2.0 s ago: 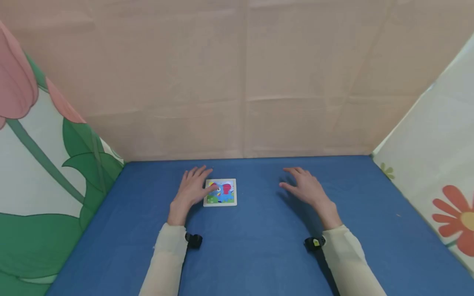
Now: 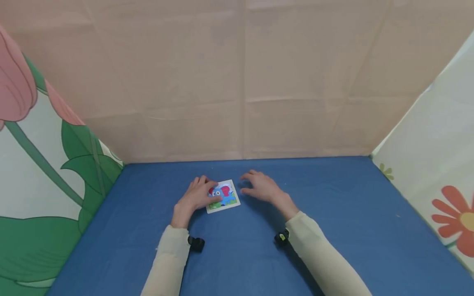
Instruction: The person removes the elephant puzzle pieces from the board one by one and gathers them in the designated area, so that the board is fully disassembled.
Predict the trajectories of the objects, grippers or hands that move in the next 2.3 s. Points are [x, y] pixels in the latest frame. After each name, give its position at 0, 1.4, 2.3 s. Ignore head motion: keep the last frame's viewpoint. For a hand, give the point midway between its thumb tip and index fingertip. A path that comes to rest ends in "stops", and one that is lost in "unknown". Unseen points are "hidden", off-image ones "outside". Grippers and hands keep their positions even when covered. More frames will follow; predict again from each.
right hand: [249, 185] [233, 187] unknown

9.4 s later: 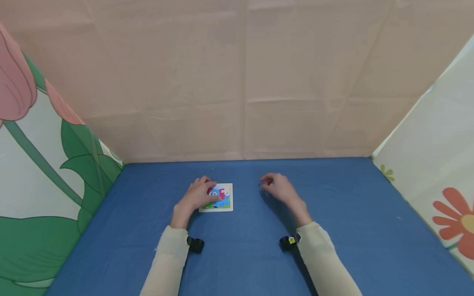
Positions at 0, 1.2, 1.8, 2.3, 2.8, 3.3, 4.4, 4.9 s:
right hand: [270, 184] [248, 185] [238, 187] [234, 188] stops

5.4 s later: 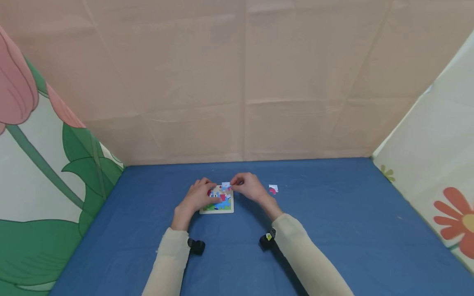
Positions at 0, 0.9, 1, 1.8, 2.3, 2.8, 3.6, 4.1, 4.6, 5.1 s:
light blue puzzle piece with elephant forehead: [226, 187] [242, 185] [244, 185] [252, 185] [257, 187] stops
right hand: [239, 186] [256, 185] [258, 185] [267, 185] [271, 186] [273, 187] [274, 186] [272, 185] [265, 187] [249, 186]

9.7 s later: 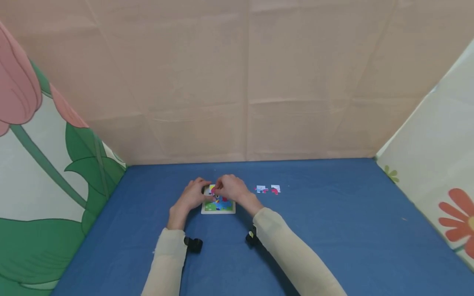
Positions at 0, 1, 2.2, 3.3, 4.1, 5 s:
corner puzzle piece with yellow sun: [212, 189] [231, 188] [245, 190] hidden hidden hidden
right hand: [224, 191] [242, 190] [256, 191] [243, 195] [238, 200] [238, 200]

